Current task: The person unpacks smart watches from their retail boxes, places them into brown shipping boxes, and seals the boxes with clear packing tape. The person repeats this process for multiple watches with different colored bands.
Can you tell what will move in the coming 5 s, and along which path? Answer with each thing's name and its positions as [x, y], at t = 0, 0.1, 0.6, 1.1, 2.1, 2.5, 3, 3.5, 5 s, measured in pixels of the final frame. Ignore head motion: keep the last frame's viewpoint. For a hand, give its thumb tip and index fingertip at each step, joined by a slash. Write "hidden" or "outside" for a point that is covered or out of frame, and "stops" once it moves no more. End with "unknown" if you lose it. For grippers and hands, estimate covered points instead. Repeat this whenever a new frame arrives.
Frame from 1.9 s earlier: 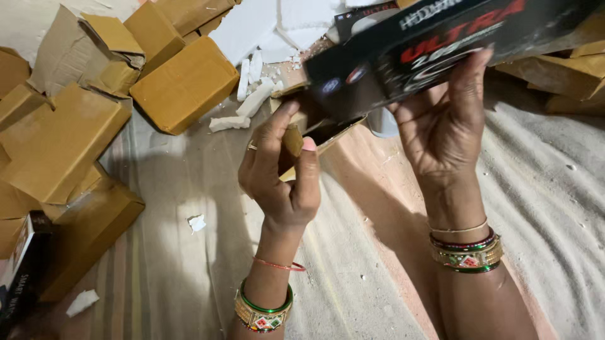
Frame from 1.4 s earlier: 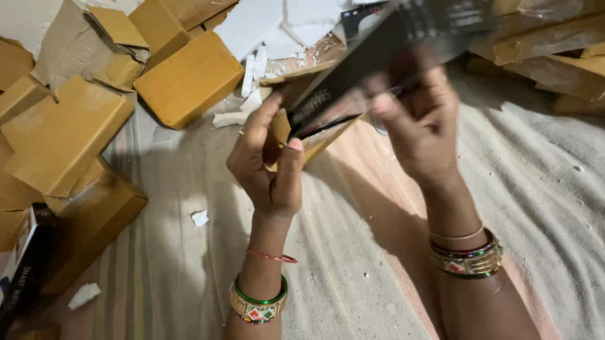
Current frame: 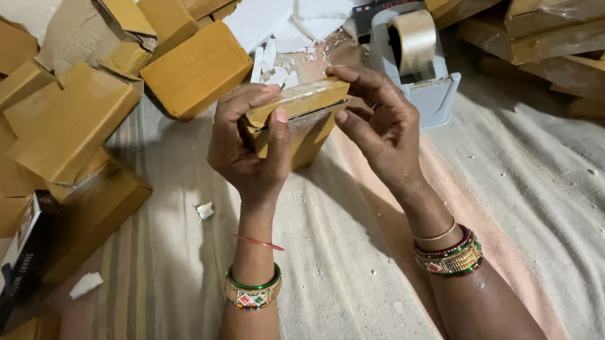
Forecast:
brown cardboard shipping box: [298, 123] [297, 123] [299, 124] [295, 126] [302, 121] [298, 117] [298, 118] [294, 120] [347, 138]
left hand: [278, 111]/[264, 100] [278, 111]/[267, 100] [284, 108]/[273, 102] [278, 121]/[272, 105] [288, 110]/[252, 66] [287, 114]/[257, 61] [280, 118]/[264, 76] [271, 120]/[263, 82] [357, 127]/[332, 111]
right hand: [337, 108]/[339, 74] [339, 104]/[337, 76] [340, 100]/[342, 82] [332, 108]/[335, 89] [341, 108]/[341, 94] [331, 112]/[331, 96] [327, 115]/[328, 98] [331, 126]/[319, 104] [383, 83]/[380, 70]

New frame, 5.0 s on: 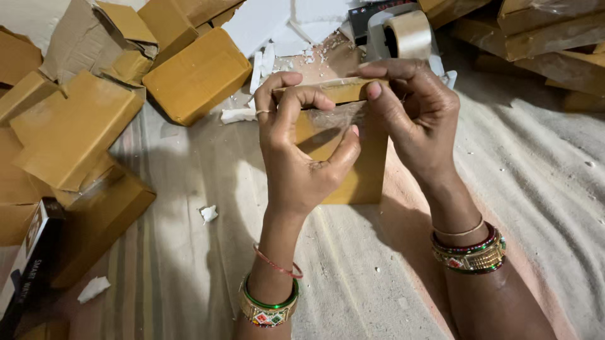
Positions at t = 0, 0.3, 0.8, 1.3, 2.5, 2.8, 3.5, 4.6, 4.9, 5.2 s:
brown cardboard shipping box: [340, 142] [338, 143] [309, 115] [300, 112] [297, 115] [299, 118] [306, 115] [305, 120] [303, 120] [311, 126]
strip of clear packing tape: hidden hidden hidden [418, 71] [418, 85] [423, 91] [302, 108] [309, 98] [300, 96] [300, 105]
left hand: [349, 130]/[324, 115] [342, 127]/[322, 104] [309, 107]/[288, 88] [299, 106]/[281, 88] [304, 105]/[286, 89] [300, 105]/[282, 89] [299, 124]/[294, 88] [310, 113]/[294, 97] [294, 105]/[278, 93] [291, 111]/[293, 91]
right hand: [373, 86]/[371, 73] [366, 99]/[365, 86] [395, 76]/[400, 50] [422, 68]/[444, 76] [428, 92]/[422, 99] [439, 104]/[440, 103] [323, 116]/[322, 109] [338, 94]/[393, 51] [321, 109]/[325, 103] [306, 120]/[300, 99]

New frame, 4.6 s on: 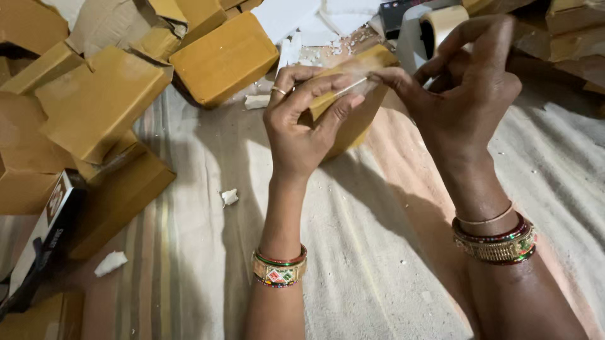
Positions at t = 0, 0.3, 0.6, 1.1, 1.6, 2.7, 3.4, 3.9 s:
brown cardboard shipping box: [348, 102] [346, 101] [354, 108] [358, 96] [322, 134] [309, 107] [328, 136] [314, 141]
strip of clear packing tape: [354, 79] [347, 77] [345, 86] [363, 84] [368, 113] [363, 83] hidden hidden
left hand: [353, 96]/[340, 78] [340, 85]/[324, 73] [337, 91]/[339, 72] [353, 128]/[334, 97] [288, 126]/[273, 115] [196, 135]/[223, 109] [214, 128]/[244, 118] [227, 119]/[251, 116]
right hand: [384, 77]/[450, 34] [366, 91]/[373, 84] [348, 102]/[345, 80] [385, 85]/[395, 67] [379, 124]/[384, 108] [390, 77]/[384, 54] [303, 186]/[294, 146] [343, 118]/[365, 87]

